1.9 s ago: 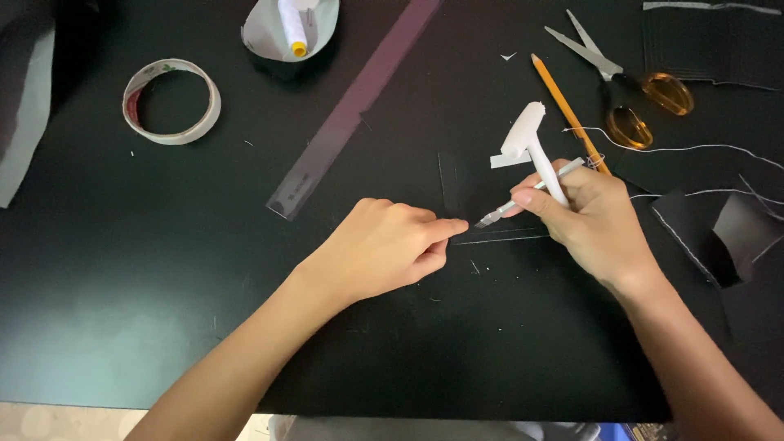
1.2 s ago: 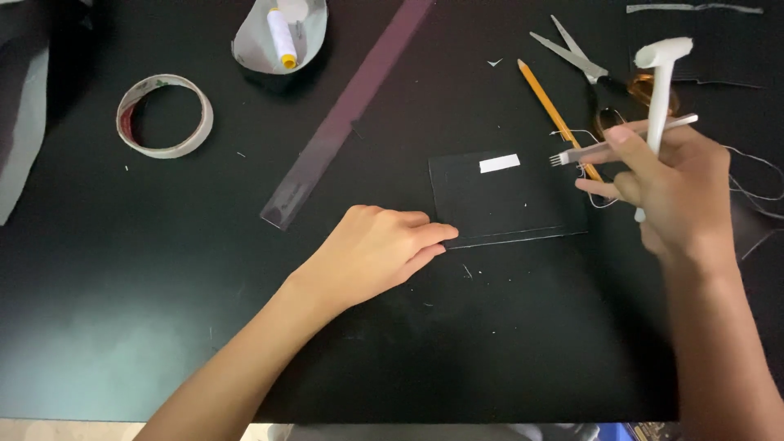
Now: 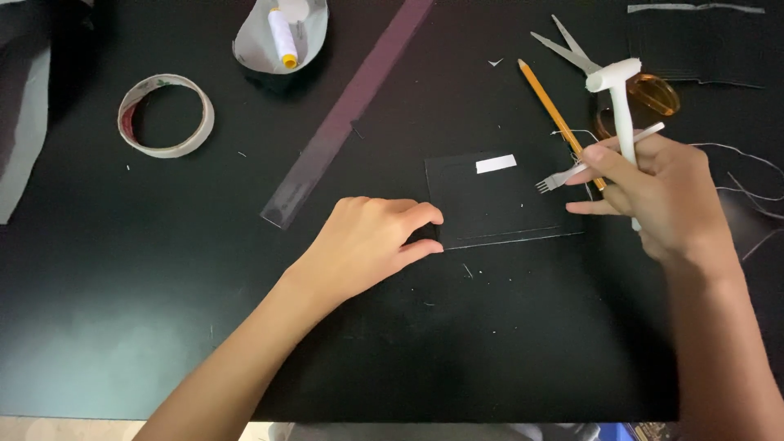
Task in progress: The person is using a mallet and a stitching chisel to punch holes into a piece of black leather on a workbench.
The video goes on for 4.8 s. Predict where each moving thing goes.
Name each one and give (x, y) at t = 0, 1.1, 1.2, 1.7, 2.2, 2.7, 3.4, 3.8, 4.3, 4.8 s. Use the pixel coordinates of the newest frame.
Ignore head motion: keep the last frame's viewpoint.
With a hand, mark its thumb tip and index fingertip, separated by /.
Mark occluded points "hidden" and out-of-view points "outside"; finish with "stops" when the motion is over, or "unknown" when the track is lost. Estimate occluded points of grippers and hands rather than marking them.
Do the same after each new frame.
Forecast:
white mallet: (622, 113) (639, 103) (640, 103) (641, 102) (634, 101) (571, 136) (504, 188) (504, 191) (503, 196) (479, 215)
metal stitching chisel: (590, 163) (603, 154) (603, 155) (602, 151) (595, 149) (551, 180) (498, 213) (497, 215) (497, 216) (502, 212)
black leather rectangle with white label: (502, 200) (502, 199) (503, 199) (496, 200) (494, 203) (491, 207) (486, 207) (485, 208) (484, 208) (488, 194)
left hand: (436, 245)/(429, 226) (435, 242)/(443, 229) (435, 242)/(441, 230) (427, 246)/(416, 231) (421, 241)/(411, 233) (419, 236)/(419, 242) (421, 247)/(436, 250) (423, 249)/(431, 257) (422, 249)/(436, 252) (425, 252)/(435, 252)
right hand: (587, 148)/(577, 164) (604, 137)/(592, 157) (604, 136)/(593, 155) (605, 131)/(595, 148) (593, 132)/(580, 149) (541, 175)/(538, 174) (490, 220)/(487, 211) (490, 223)/(486, 214) (489, 226)/(486, 216) (477, 236)/(479, 224)

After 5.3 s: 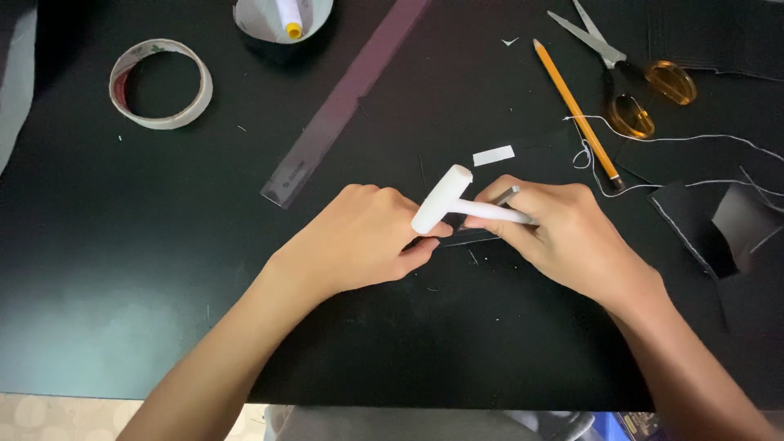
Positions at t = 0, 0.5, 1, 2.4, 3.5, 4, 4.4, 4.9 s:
white mallet: (472, 208) (471, 211) (476, 206) (499, 222) (594, 202) (571, 207) (563, 222) (679, 171)
metal stitching chisel: (499, 201) (499, 202) (504, 198) (504, 200) (490, 204) (485, 214) (486, 209) (486, 203)
black leather rectangle with white label: (490, 179) (489, 179) (492, 179) (523, 235) stops
left hand: (428, 239)/(441, 237) (427, 239)/(442, 235) (426, 236)/(445, 234) (489, 197)/(475, 212) (477, 216)/(473, 216) (477, 221)/(475, 223) (490, 223)/(485, 218) (489, 220)/(476, 221)
right hand: (477, 227)/(479, 219) (479, 229)/(474, 218) (481, 227)/(476, 216) (490, 223)/(505, 229) (668, 265)/(627, 258) (653, 280)/(640, 233) (627, 280)/(609, 250) (699, 275)/(675, 273)

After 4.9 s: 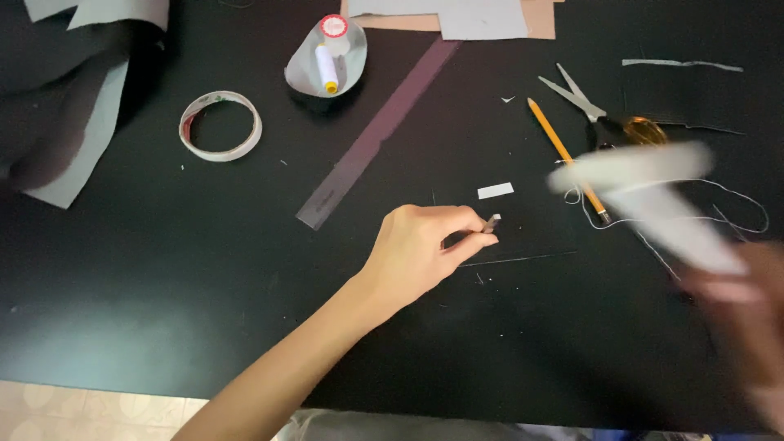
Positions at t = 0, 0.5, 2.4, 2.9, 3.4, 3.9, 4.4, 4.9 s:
white mallet: (655, 206) (589, 233) (547, 248) (549, 255) (757, 221) (522, 213) (502, 207) (582, 155)
metal stitching chisel: (489, 225) (494, 237) (486, 233) (484, 237) (486, 234) (486, 226) (496, 227) (544, 213)
black leather rectangle with white label: (510, 223) (510, 223) (510, 223) (510, 223) (510, 223) (510, 223) (487, 216) (495, 217)
left hand: (492, 240)/(481, 240) (496, 245)/(485, 247) (492, 245)/(478, 248) (493, 244)/(479, 248) (490, 247)/(476, 246) (459, 243)/(473, 231) (426, 258)/(441, 263) (435, 261)/(450, 258)
right hand: (681, 297)/(661, 296) (660, 303)/(648, 314) (623, 308)/(635, 306) (626, 316)/(628, 307) (698, 242)/(671, 248) (488, 234)/(487, 217) (496, 228)/(504, 213) (558, 194)/(565, 201)

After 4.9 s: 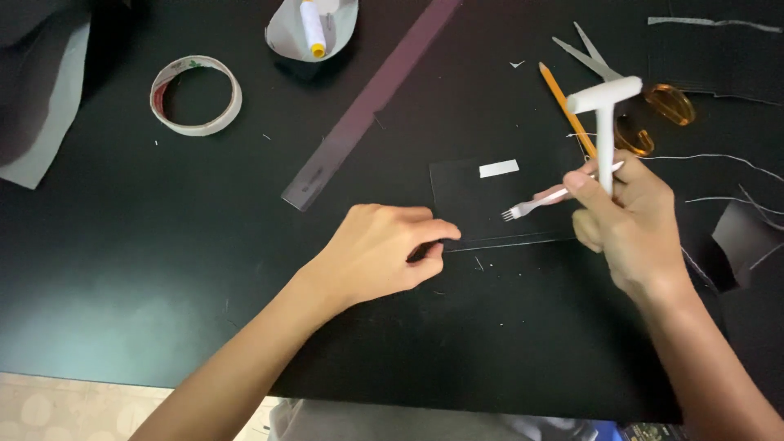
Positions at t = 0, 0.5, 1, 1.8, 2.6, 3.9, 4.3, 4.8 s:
white mallet: (605, 129) (624, 137) (652, 183) (639, 44) (615, 149) (615, 155) (613, 164) (584, 202)
metal stitching chisel: (557, 195) (565, 202) (579, 243) (562, 114) (569, 204) (566, 205) (567, 209) (558, 220)
black leather rectangle with white label: (505, 202) (497, 195) (482, 212) (481, 196) (483, 183) stops
left hand: (436, 246)/(452, 242) (434, 229)/(428, 220) (412, 211)/(416, 191) (484, 335)/(498, 286) (503, 339)/(509, 277) stops
right hand: (575, 174)/(582, 181) (582, 184)/(589, 186) (601, 225)/(610, 232) (579, 92)/(588, 91) (575, 192)/(581, 191) (575, 194)/(581, 191) (573, 199)/(586, 199) (560, 219)/(573, 210)

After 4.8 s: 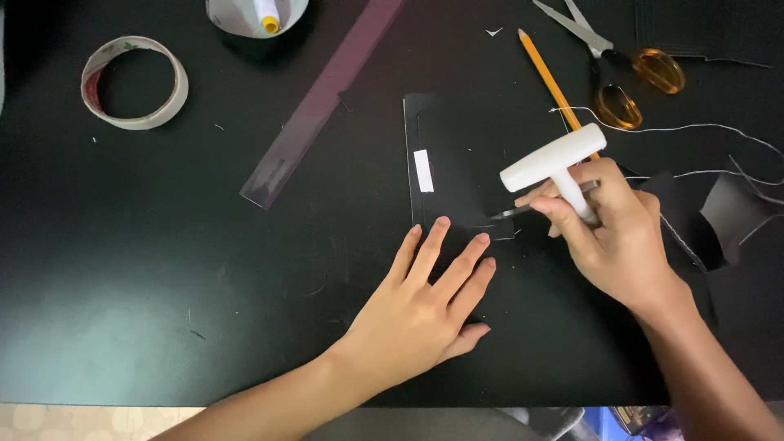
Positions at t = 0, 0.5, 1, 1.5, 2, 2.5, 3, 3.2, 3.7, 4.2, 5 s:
white mallet: (566, 183) (553, 186) (530, 184) (526, 179) (522, 198) (512, 204) (503, 195) (514, 186) (552, 166) (543, 178) (540, 179)
metal stitching chisel: (539, 203) (538, 202) (541, 196) (545, 188) (544, 195) (541, 197) (536, 191) (542, 187) (558, 189) (552, 196) (550, 196)
right hand: (542, 202)/(555, 192) (536, 207)/(556, 186) (527, 213)/(540, 178) (521, 209)/(524, 193) (516, 221)/(517, 210) (517, 221)/(525, 212) (513, 218)/(516, 205) (516, 215)/(515, 201) (537, 205)/(536, 190) (529, 211)/(531, 202) (528, 211)/(543, 228)

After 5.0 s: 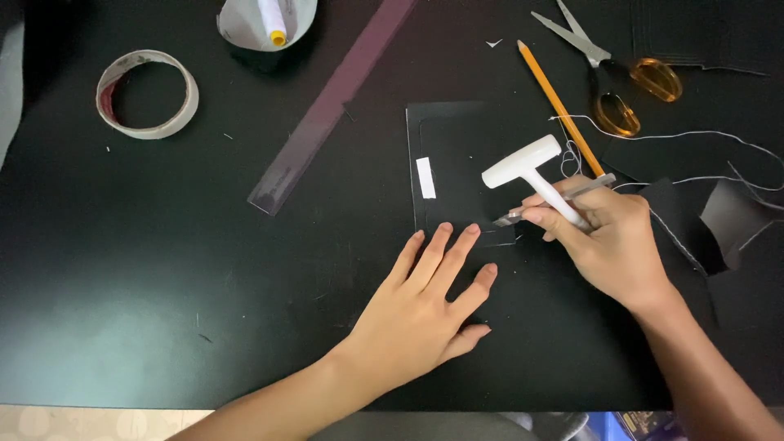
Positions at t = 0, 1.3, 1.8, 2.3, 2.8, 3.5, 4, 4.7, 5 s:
white mallet: (540, 185) (538, 187) (538, 187) (538, 187) (537, 188) (513, 174) (502, 174) (485, 182) (477, 189)
metal stitching chisel: (551, 202) (550, 203) (550, 203) (550, 203) (548, 203) (542, 192) (534, 186) (524, 188) (514, 190)
right hand: (530, 217)/(544, 233) (527, 218)/(534, 214) (528, 217)/(540, 226) (528, 215)/(531, 213) (529, 217)/(527, 213) (523, 211)/(518, 198) (516, 210)/(522, 210) (514, 214)/(525, 214) (514, 214)/(518, 216)

